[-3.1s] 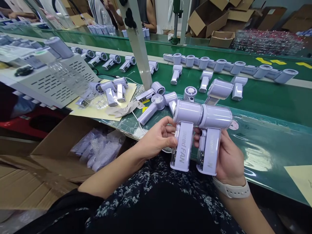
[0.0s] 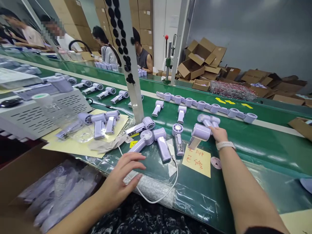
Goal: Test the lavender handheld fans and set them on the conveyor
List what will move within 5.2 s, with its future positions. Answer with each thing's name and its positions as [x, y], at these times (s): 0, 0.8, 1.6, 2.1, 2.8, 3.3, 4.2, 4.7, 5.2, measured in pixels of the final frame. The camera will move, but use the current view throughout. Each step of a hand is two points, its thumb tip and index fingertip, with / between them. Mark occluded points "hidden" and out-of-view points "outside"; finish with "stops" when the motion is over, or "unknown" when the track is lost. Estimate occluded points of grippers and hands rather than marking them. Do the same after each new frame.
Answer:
lavender handheld fan: [204, 120] [127, 161] [118, 159] [116, 164] [119, 170] [128, 170] [144, 171] [144, 164] [149, 168]
lavender handheld fan: [215, 122] [142, 156] [134, 153] [131, 155] [137, 157] [164, 175] [172, 174] [173, 178] [175, 179]
white charging cable: [152, 202] [160, 201] outside outside outside [118, 171] stops
left hand: [137, 170]/[142, 169] [122, 167]/[140, 162] [96, 155]/[133, 159] [95, 164]/[135, 166] [94, 170]/[136, 168] unknown
right hand: [211, 122]/[212, 124] [175, 164]/[177, 166] [152, 199]/[151, 196] [139, 199]/[139, 216] [149, 191]/[151, 213] [159, 188]/[158, 166] [172, 187]/[172, 168] [174, 184]/[171, 174] [176, 186]/[174, 173]

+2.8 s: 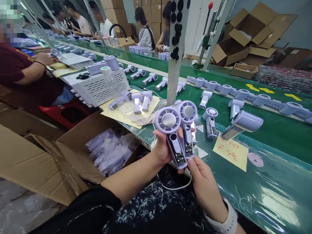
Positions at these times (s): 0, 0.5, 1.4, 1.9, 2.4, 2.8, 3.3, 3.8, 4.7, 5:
lavender handheld fan: [171, 133] [178, 135] [190, 138] [188, 134] [191, 138] [188, 138] [191, 145] [204, 151] [206, 154] [203, 175]
lavender handheld fan: [188, 125] [210, 147] [215, 149] [217, 153] [218, 154] [216, 156] [218, 158] [229, 160] [231, 166] [248, 195]
white charging cable: [175, 189] [184, 176] stops
right hand: [190, 160]/[188, 178] [203, 158]/[197, 141] [213, 162]/[209, 148] [215, 161]/[209, 153] [216, 163]/[211, 152] [216, 164]/[211, 154] [227, 157]/[211, 158] [236, 159]/[224, 156] [235, 158]/[222, 154] [224, 189]/[229, 165]

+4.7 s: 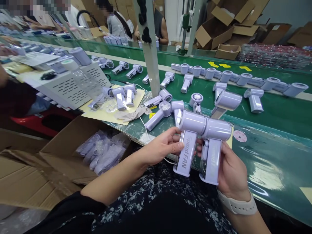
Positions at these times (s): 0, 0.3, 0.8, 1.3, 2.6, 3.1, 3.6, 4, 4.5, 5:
lavender handheld fan: [188, 138] [185, 159] [181, 159] [177, 159] hidden [160, 127] [147, 132] [126, 114] [150, 128] [169, 132]
lavender handheld fan: [214, 146] [224, 168] [235, 173] [246, 178] hidden hidden hidden hidden hidden hidden
lavender handheld fan: [254, 99] [254, 99] [254, 99] [254, 99] [273, 98] [261, 114] [239, 144] stops
lavender handheld fan: [219, 89] [219, 89] [219, 89] [219, 89] hidden hidden [225, 143] stops
off-white wiping cloth: [132, 116] [132, 116] [132, 116] [132, 116] [132, 116] [132, 116] [132, 116] [137, 116] [163, 146] [215, 133]
left hand: [188, 145]/[188, 135] [186, 157]/[189, 145] unknown
right hand: [217, 138]/[206, 136] [204, 168]/[209, 145] unknown

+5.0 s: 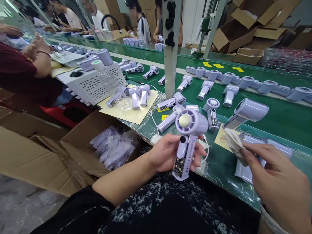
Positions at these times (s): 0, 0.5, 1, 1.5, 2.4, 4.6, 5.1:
lavender handheld fan: [188, 138] [199, 157] [203, 155] [195, 147] [181, 133] hidden hidden
off-white wiping cloth: [235, 143] [229, 156] [220, 148] [226, 136] hidden hidden hidden
left hand: [183, 134]/[203, 140] [211, 161]/[206, 163] [213, 178]/[203, 151] unknown
right hand: [248, 149]/[239, 147] [233, 155]/[233, 160] [229, 137]/[209, 134] [220, 131]/[210, 130] [172, 156]/[172, 142] unknown

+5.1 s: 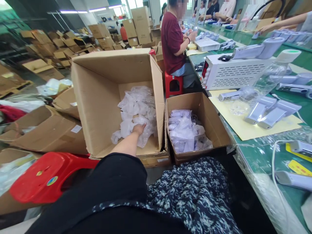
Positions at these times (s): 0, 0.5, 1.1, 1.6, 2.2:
small clear plastic bag: [142, 129] [164, 91] outside outside outside
left hand: [150, 122]/[148, 121] [167, 82]/[167, 86] outside outside unknown

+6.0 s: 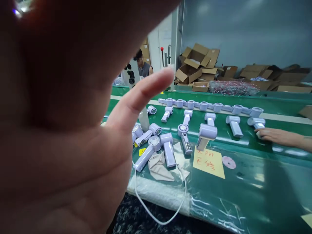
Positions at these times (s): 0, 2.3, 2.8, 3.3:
lavender handheld fan: [243, 171] [243, 171] [246, 160] hidden
lavender handheld fan: [225, 170] [225, 170] [225, 161] hidden
pair of lavender handheld fans: hidden [107, 125] [120, 127] [113, 140]

